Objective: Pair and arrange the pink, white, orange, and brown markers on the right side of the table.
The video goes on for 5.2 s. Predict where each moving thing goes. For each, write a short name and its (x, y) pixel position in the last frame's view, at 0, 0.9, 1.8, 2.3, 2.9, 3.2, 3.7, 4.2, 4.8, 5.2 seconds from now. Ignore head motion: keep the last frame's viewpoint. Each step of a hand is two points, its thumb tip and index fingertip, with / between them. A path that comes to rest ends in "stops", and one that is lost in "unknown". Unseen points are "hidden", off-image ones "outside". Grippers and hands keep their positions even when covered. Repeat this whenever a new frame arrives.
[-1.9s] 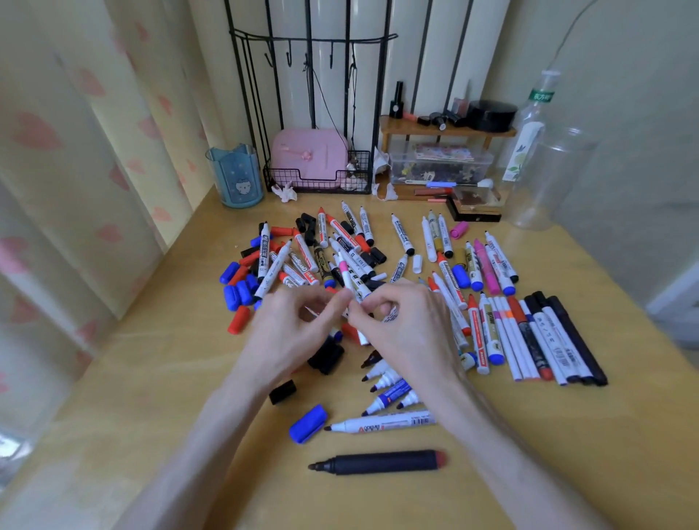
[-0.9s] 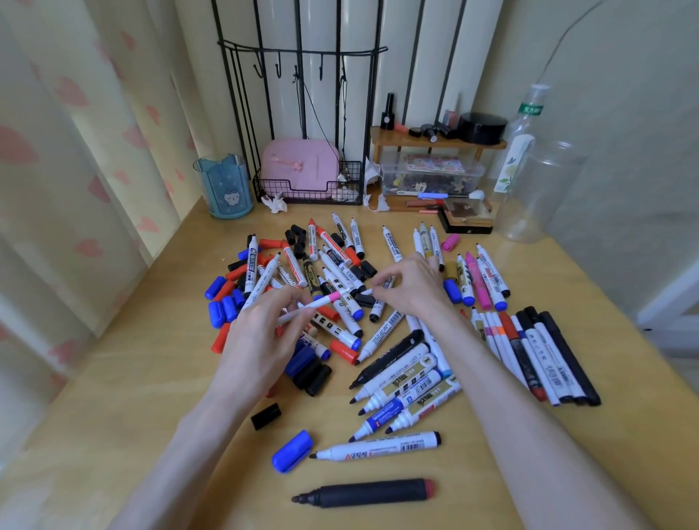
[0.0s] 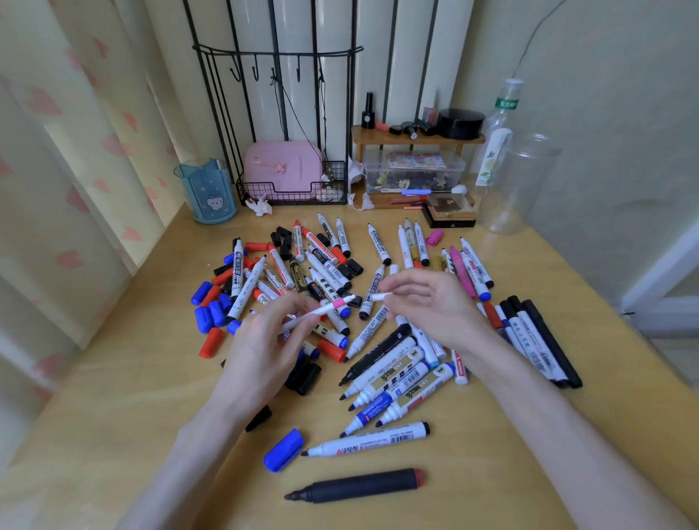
thin white marker with pink band: (317, 313) (334, 329) (334, 330) (335, 333) (339, 334) (344, 331) (403, 310) (488, 347) (489, 339) (489, 339)
small thin white cap: (379, 297) (405, 318) (383, 322) (377, 328) (370, 330) (373, 327) (441, 266) (474, 310) hidden hidden
pink marker: (462, 271) (462, 271) (462, 271) (462, 271) (462, 271) (462, 271) (462, 271) (462, 271) (466, 271) (478, 259)
left hand: (316, 316)/(318, 318) (334, 329)/(335, 332) (332, 336)/(337, 334) (334, 336)/(339, 337) (333, 330)/(339, 330) (335, 327)/(341, 332) (344, 317)/(357, 315) (349, 333)/(363, 326) (342, 330)/(354, 323) (370, 287)/(382, 282)
right hand: (387, 299)/(382, 289) (390, 325)/(396, 321) (391, 326)/(373, 310) (383, 334)/(374, 322) (377, 332)/(369, 324) (379, 329)/(372, 321) (431, 276)/(418, 272) (477, 298)/(488, 298) (456, 286)/(480, 287) (475, 277)/(488, 287)

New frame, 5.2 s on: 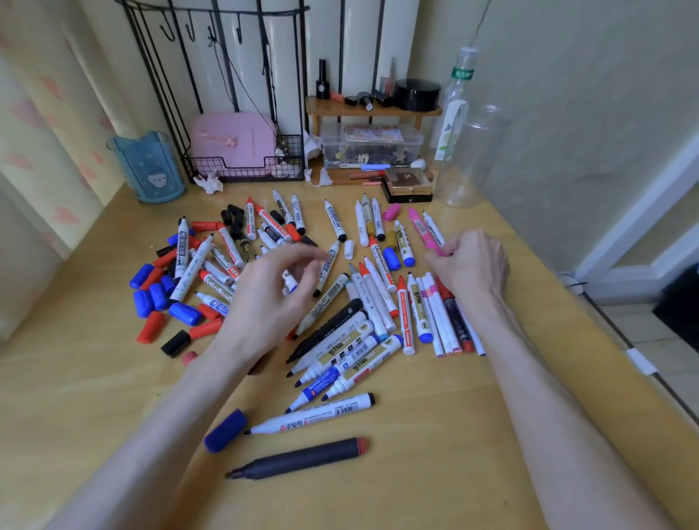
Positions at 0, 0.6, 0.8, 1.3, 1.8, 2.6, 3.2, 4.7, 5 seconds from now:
pink marker: (424, 232) (449, 231) (454, 229) (408, 224) (341, 280) (325, 312) (323, 310) (327, 309) (331, 313)
pink cap: (392, 211) (392, 211) (395, 211) (319, 266) (263, 300) (266, 315) (266, 313) (273, 313) (273, 312)
left hand: (314, 262)/(327, 257) (401, 205)/(375, 205) (398, 207)/(376, 207) (313, 280)/(313, 263) (258, 315)/(262, 295) (263, 323)/(267, 305) (264, 320)/(273, 306) (275, 319)/(277, 301) (273, 320)/(276, 298)
right hand: (426, 251)/(439, 260) (456, 259)/(461, 264) (459, 254)/(465, 258) (433, 250)/(430, 235) (385, 273)/(374, 264) (336, 318)/(323, 300) (331, 316)/(317, 297) (329, 321)/(320, 295) (326, 324)/(319, 301)

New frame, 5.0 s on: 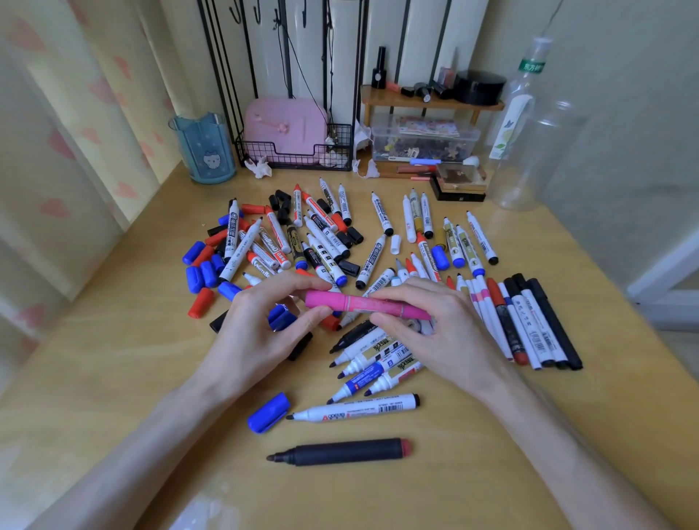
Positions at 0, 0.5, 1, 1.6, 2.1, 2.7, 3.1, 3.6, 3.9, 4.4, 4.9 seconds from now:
pink marker: (380, 307) (428, 296) (528, 319) (525, 326) (536, 330) (528, 326) stops
pink cap: (325, 299) (388, 276) (501, 278) stops
ochre-brown marker with grey label: (415, 209) (415, 209) (415, 209) (415, 209) (415, 209) (415, 209) (415, 209) (415, 209) (415, 209) (396, 204) (403, 212)
ochre-brown cap: hidden hidden hidden hidden hidden hidden hidden (383, 218) (365, 218) (352, 215) (325, 239)
left hand: (324, 308)/(328, 286) (333, 311)/(328, 254) (388, 310)/(397, 274) (356, 299)/(369, 271) (345, 296)/(359, 270) (358, 269)/(366, 246) (395, 240)/(398, 212) (389, 215)/(385, 213) (372, 220)/(363, 216) (362, 216)/(360, 206) (336, 246)/(330, 234)
right hand: (377, 318)/(370, 294) (416, 305)/(426, 305) (505, 300)/(537, 328) (496, 303)/(525, 311) (498, 281)/(512, 280) (445, 244)/(445, 219) (440, 243)/(442, 222) (385, 235)/(386, 210) (407, 209)/(409, 201) (396, 217)/(413, 221) (432, 226)/(433, 217)

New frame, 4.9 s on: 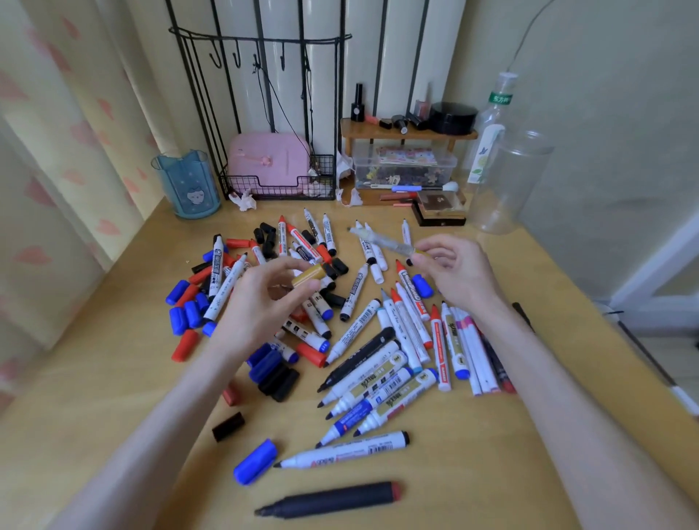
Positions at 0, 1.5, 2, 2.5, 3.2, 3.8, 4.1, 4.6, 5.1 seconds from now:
ochre-brown marker with grey label: (384, 243) (372, 339) (371, 341) (372, 333) (370, 352) (370, 357) (369, 358) (390, 372) (500, 349)
ochre-brown cap: (309, 275) (307, 336) (312, 341) (308, 340) (315, 351) (315, 354) (317, 358) (336, 354) (483, 301)
left hand: (319, 282)/(314, 269) (315, 346)/(318, 326) (317, 353)/(321, 334) (314, 352)/(327, 348) (321, 360)/(325, 339) (322, 360)/(323, 344) (327, 367)/(327, 347) (335, 360)/(337, 335) (373, 348)/(378, 326)
right hand: (414, 256)/(414, 247) (382, 352)/(373, 325) (386, 343)/(372, 319) (416, 325)/(395, 308) (375, 355)/(362, 325) (376, 356)/(365, 333) (369, 361)/(357, 333) (358, 373)/(363, 357) (476, 318)/(508, 343)

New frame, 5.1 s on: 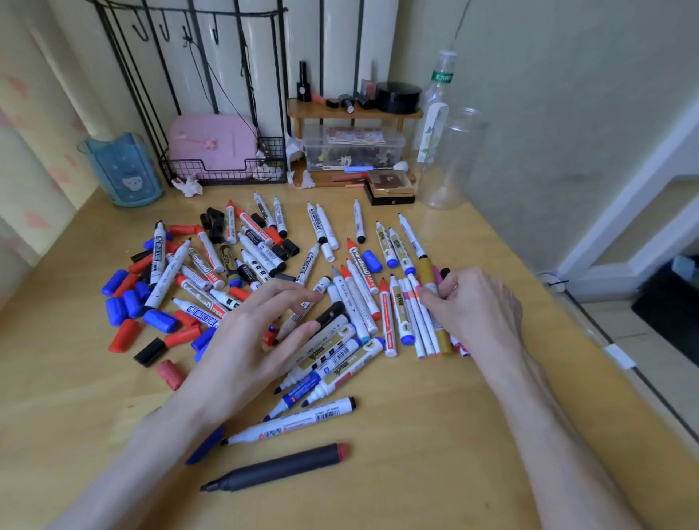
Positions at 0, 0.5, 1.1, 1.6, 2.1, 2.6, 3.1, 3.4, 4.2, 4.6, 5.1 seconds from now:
ochre-brown marker with grey label: (436, 311) (413, 334) stops
ochre-brown cap: (426, 271) (406, 281) stops
plain white marker: (327, 226) (327, 226) (327, 226) (327, 226) (327, 226) (327, 226) (326, 223) (333, 223) (324, 289) (319, 293) (313, 310)
wide white cap: (328, 252) (328, 252) (328, 252) (328, 252) (292, 246) (238, 282) (237, 276) (218, 289) (242, 299) (250, 305) (251, 313)
left hand: (315, 320)/(321, 299) (302, 325)/(315, 309) (293, 309)/(304, 300) (281, 288)/(292, 272) (267, 283)/(271, 252) (251, 278)/(244, 281) (247, 275)/(235, 273) (231, 290)/(229, 279) (247, 308)/(250, 298) (253, 314)/(258, 302) (255, 314)/(263, 310)
right hand: (420, 288)/(449, 309) (408, 282)/(429, 278) (361, 272)/(368, 258) (355, 241)/(362, 235) (289, 255)/(302, 257) (311, 244)/(315, 230) (325, 236)/(347, 236) (353, 227)/(357, 227) (361, 283)/(344, 273) (350, 290)/(333, 280) (334, 314)/(320, 296)

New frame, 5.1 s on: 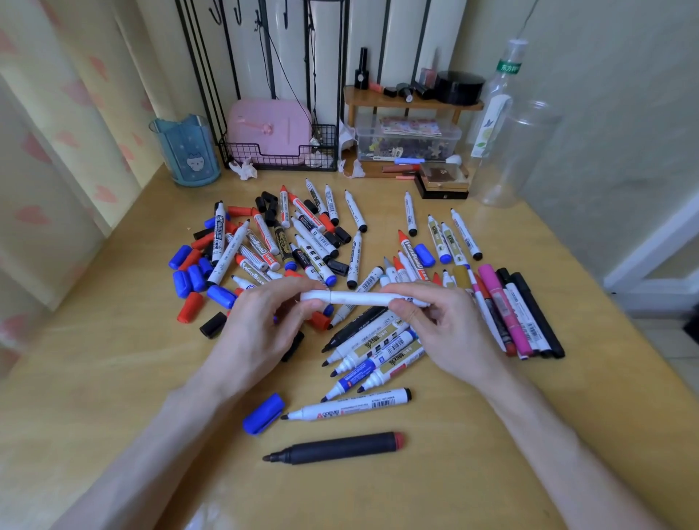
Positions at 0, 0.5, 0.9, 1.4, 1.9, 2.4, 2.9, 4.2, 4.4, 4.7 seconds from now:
plain white marker: (375, 298) (387, 315) (490, 285) hidden hidden hidden hidden (486, 302) stops
wide white cap: (316, 296) (335, 298) (473, 256) hidden hidden hidden hidden (473, 271) stops
white marker with grey neck and script lettering: (400, 291) (400, 291) (400, 291) (400, 291) (400, 291) (400, 291) (431, 250) (387, 286) (380, 293) (374, 300)
left hand: (319, 297)/(325, 295) (339, 301)/(349, 288) (337, 305)/(348, 283) (335, 307)/(348, 288) (328, 305)/(343, 292) (327, 303)/(343, 291) (368, 278)/(381, 267) (300, 310)/(305, 299) (300, 309)/(306, 298) (306, 316)/(316, 304)
right hand: (393, 304)/(382, 285) (367, 316)/(365, 306) (478, 275)/(484, 274) (442, 288)/(448, 287) (407, 316)/(417, 314) (386, 308)/(410, 309) (433, 274)/(446, 283) (410, 287)/(397, 281) (402, 292)/(389, 289) (394, 298)/(381, 293)

